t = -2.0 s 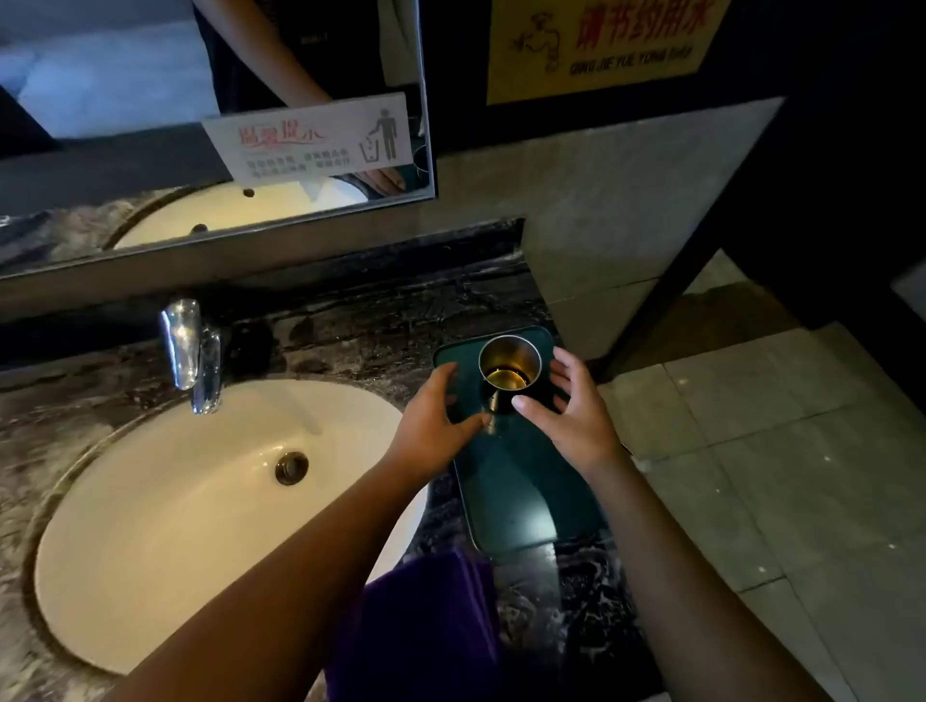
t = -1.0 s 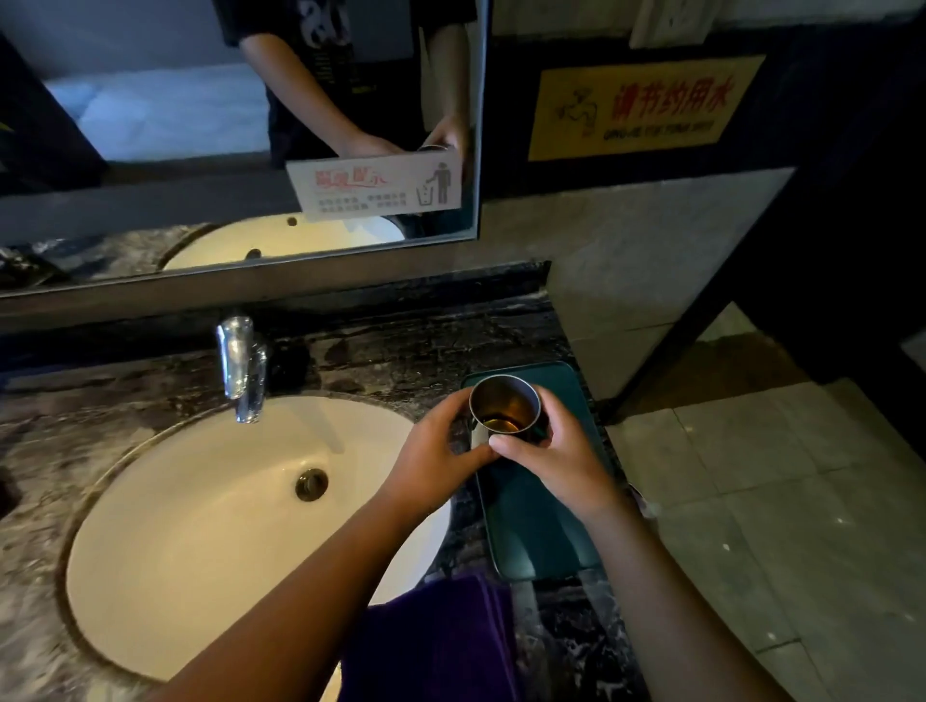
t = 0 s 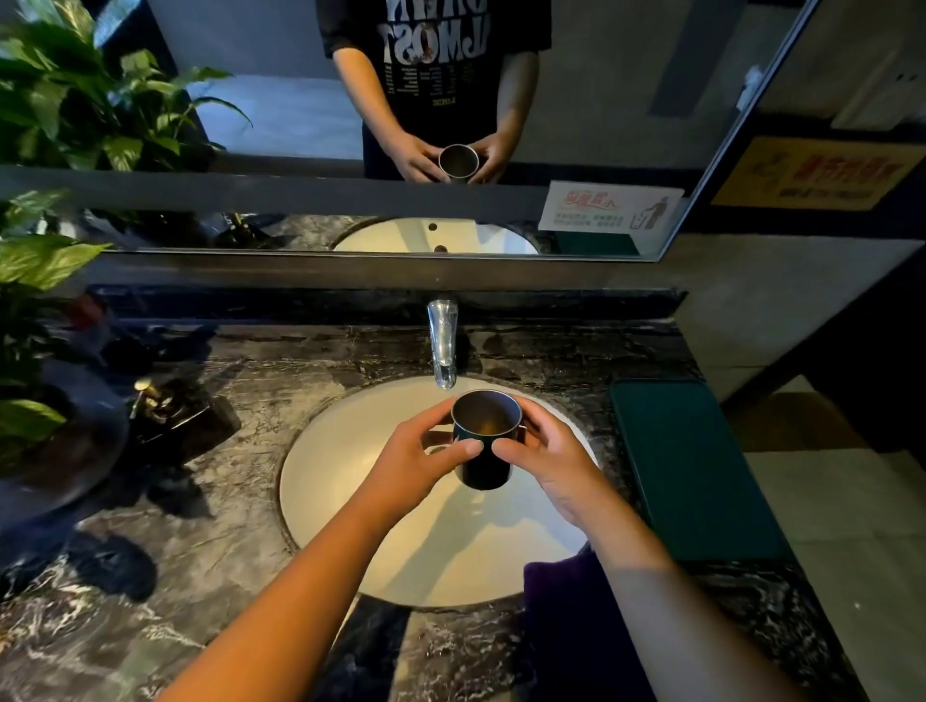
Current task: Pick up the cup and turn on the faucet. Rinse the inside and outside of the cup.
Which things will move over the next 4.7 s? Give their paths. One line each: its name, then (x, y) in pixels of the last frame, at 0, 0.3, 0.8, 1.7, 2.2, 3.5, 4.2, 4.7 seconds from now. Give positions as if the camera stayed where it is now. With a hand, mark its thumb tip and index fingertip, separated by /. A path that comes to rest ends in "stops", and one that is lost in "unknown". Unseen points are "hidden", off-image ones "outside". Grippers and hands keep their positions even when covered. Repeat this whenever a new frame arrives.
dark green metal cup: (486, 437) (475, 434) (471, 429) (470, 416) (468, 418) (456, 416) (453, 417) (446, 405)
left hand: (478, 438)/(481, 398) (470, 431)/(469, 393) (438, 403)/(434, 386) (440, 355)/(450, 364) (440, 348)/(449, 363) (437, 410)/(433, 403) (443, 413)/(450, 400) (429, 396)/(440, 384)
right hand: (484, 440)/(488, 398) (474, 434)/(477, 401) (470, 434)/(471, 404) (468, 422)/(473, 391) (464, 430)/(472, 395) (454, 425)/(454, 397) (450, 427)/(447, 399) (444, 431)/(446, 383)

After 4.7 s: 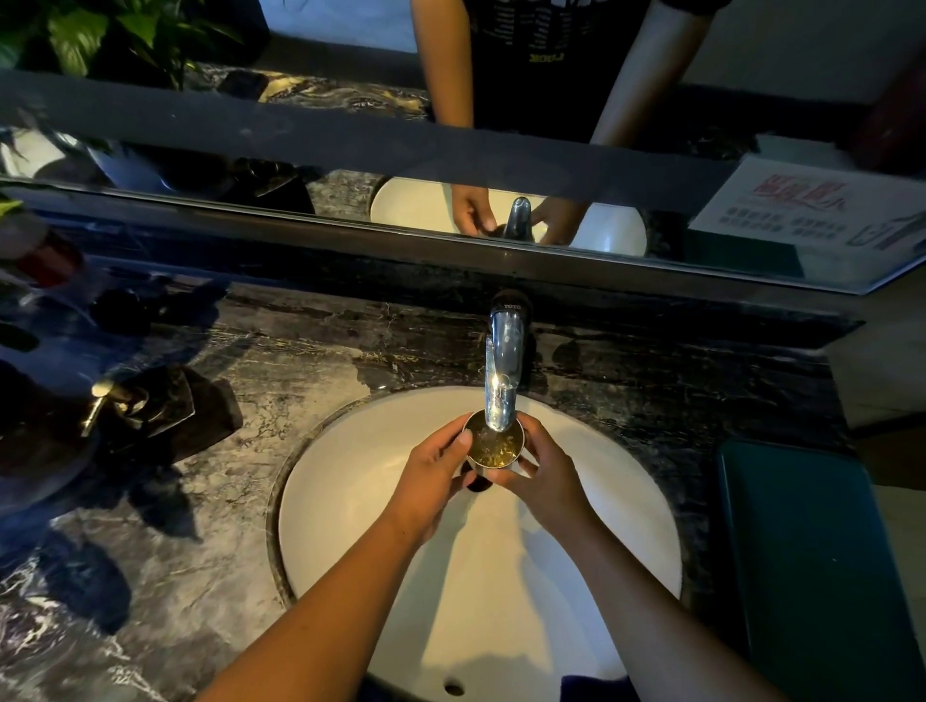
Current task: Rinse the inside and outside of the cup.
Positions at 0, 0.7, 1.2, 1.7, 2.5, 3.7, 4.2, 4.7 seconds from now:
dark green metal cup: (493, 446) (500, 454) (494, 452) (489, 458) (504, 476) (518, 440) stops
left hand: (473, 430)/(490, 414) (472, 446)/(460, 415) (475, 454)/(462, 421) (474, 456)/(469, 428) (473, 451)/(488, 446) (454, 438)/(508, 461) (446, 435)/(509, 467) (435, 433)/(498, 463)
right hand: (486, 472)/(498, 414) (493, 477)/(507, 429) (492, 479)/(502, 433) (485, 486)/(490, 442) (488, 465)/(498, 441) (497, 462)/(504, 414) (499, 461)/(505, 417) (506, 466)/(507, 433)

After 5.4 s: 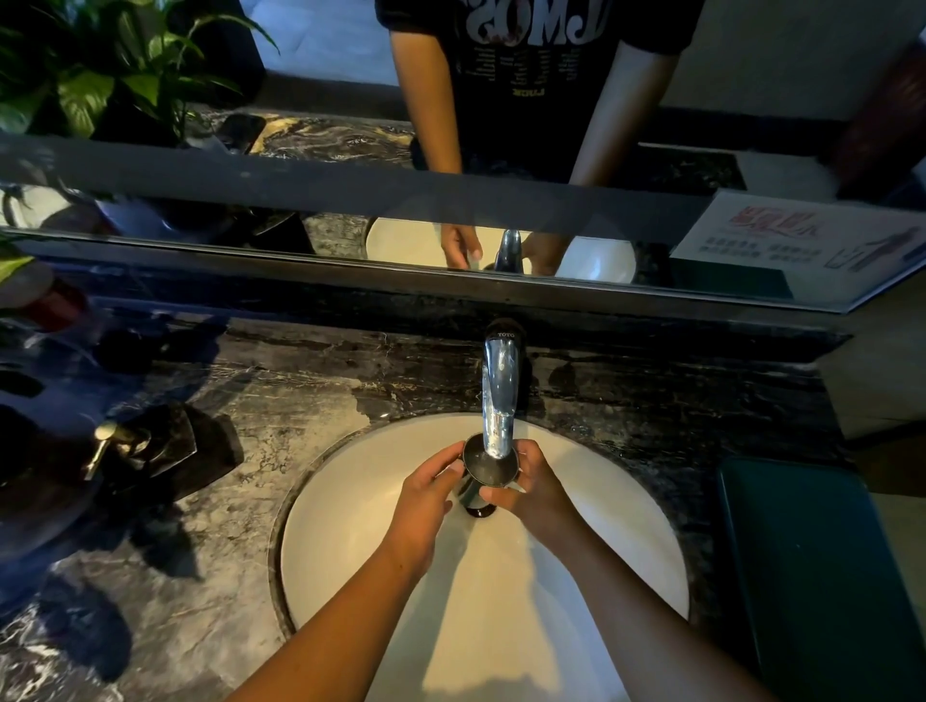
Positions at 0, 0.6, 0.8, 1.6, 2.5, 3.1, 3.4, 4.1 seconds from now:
dark green metal cup: (488, 469) (488, 488) (489, 478) (478, 487) (481, 493) (473, 483) (477, 492) (486, 489)
left hand: (458, 462)/(469, 442) (446, 462)/(479, 464) (459, 455)/(485, 449) (466, 451)/(485, 447) (473, 461)/(486, 463) (443, 455)/(474, 467) (469, 449)/(490, 477) (463, 448)/(490, 470)
right hand: (482, 494)/(498, 449) (475, 506)/(496, 465) (474, 502)/(493, 459) (471, 447)/(475, 443) (468, 461)/(475, 456) (483, 447)/(483, 444) (480, 457)/(483, 450) (497, 461)/(488, 449)

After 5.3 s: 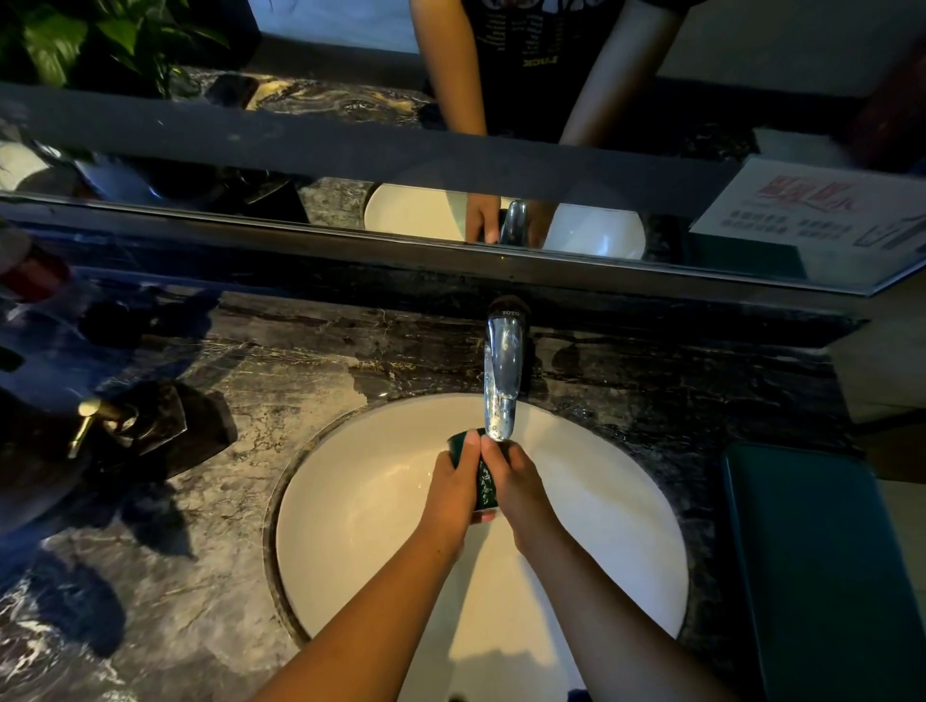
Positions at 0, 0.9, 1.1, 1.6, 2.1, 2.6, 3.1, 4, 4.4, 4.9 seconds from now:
dark green metal cup: (476, 470) (485, 469) (478, 473) (478, 473) (480, 464) (462, 450) (449, 458) (460, 458) (464, 447) (465, 461)
left hand: (477, 429)/(490, 447) (466, 427)/(483, 449) (468, 435)/(488, 463) (456, 439)/(487, 456) (458, 432)/(488, 445) (460, 430)/(472, 446) (455, 440)/(453, 452) (463, 442)/(466, 450) (470, 432)/(471, 438) (493, 472)/(459, 428)
right hand: (480, 432)/(474, 441) (477, 438)/(489, 428) (494, 437)/(487, 438) (486, 439)/(483, 435) (497, 438)/(480, 431) (509, 437)/(484, 424) (518, 448)/(468, 449) (539, 408)/(470, 418) (534, 416)/(472, 425) (529, 450)/(512, 448)

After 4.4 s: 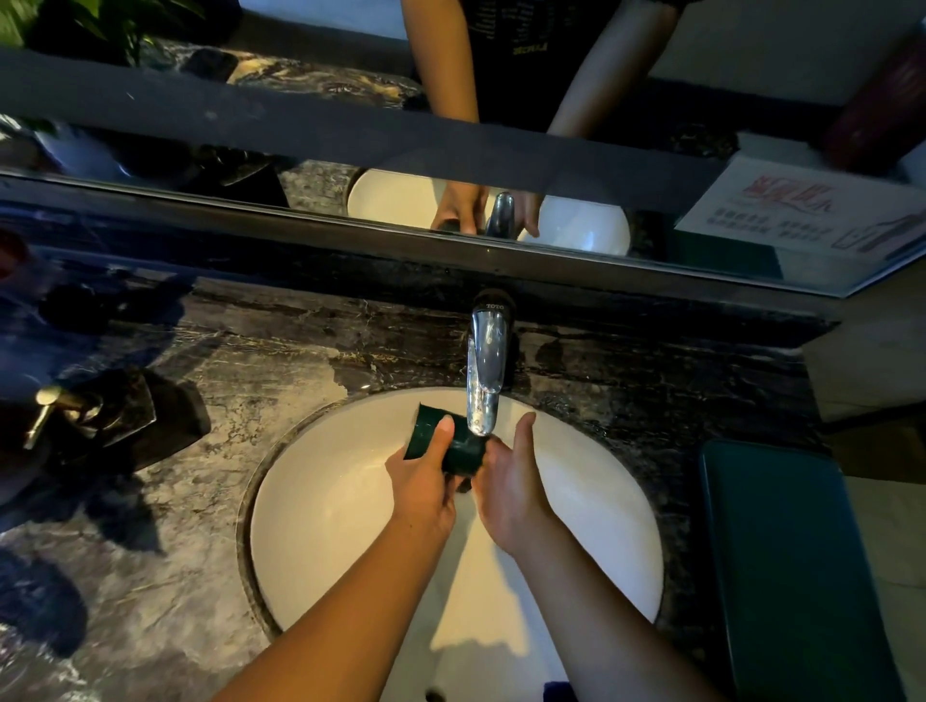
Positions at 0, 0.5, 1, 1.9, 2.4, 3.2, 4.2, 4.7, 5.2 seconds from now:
dark green metal cup: (446, 441) (447, 455) (458, 444) (471, 455) (473, 460) (475, 459) (479, 495) (490, 515) (502, 504)
left hand: (452, 427)/(453, 433) (474, 467)/(442, 422) (477, 483)/(464, 415) (433, 434)/(452, 428) (442, 436)/(468, 433) (446, 442)/(473, 434) (445, 462)/(472, 454) (424, 465)/(480, 486) (430, 468)/(487, 486)
right hand: (517, 411)/(455, 420) (511, 445)/(494, 443) (474, 441)/(472, 421) (454, 482)/(469, 430) (454, 490)/(470, 437) (452, 490)/(471, 436) (458, 495)/(471, 464) (467, 484)/(485, 485) (473, 470)/(490, 471)

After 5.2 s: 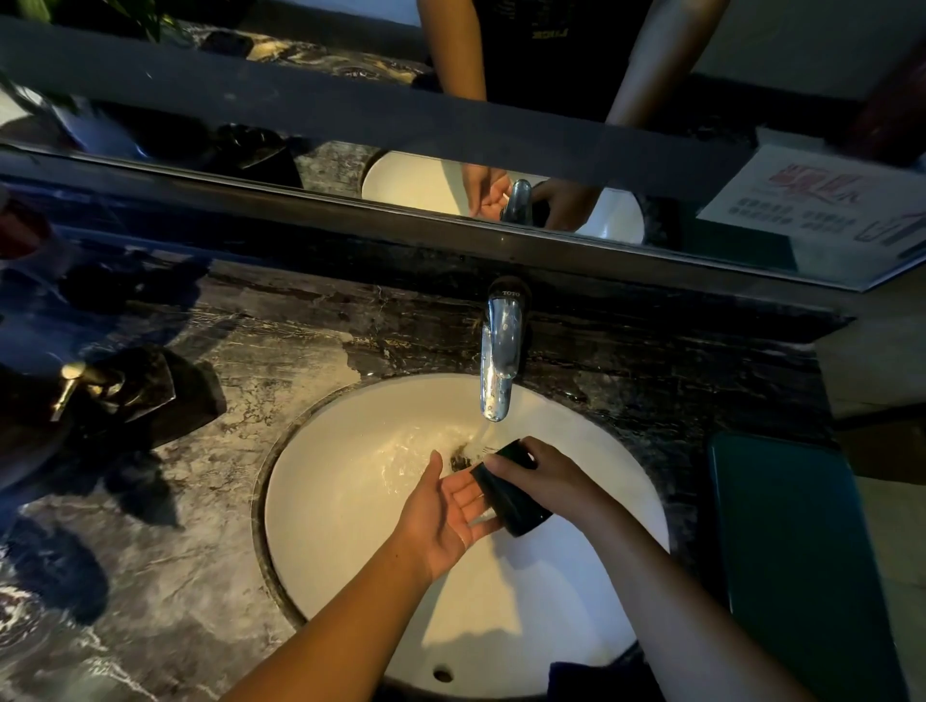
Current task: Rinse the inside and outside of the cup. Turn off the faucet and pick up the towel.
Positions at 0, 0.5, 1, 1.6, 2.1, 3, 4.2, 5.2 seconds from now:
dark green metal cup: (512, 489) (523, 485) (511, 491) (507, 504) (511, 519) (537, 475) (532, 519) (524, 678)
left hand: (441, 452)/(496, 472) (455, 456)/(513, 472) (447, 457)/(507, 476) (456, 436)/(499, 457) (467, 458)/(516, 475) (501, 358)/(513, 383) (495, 480)/(506, 464) outside/(517, 609)
right hand: (485, 454)/(500, 457) (494, 443)/(508, 451) (480, 456)/(498, 464) (491, 504)/(505, 464) (489, 548)/(514, 478) (521, 494)/(541, 437) (516, 542)/(535, 470) outside/(610, 663)

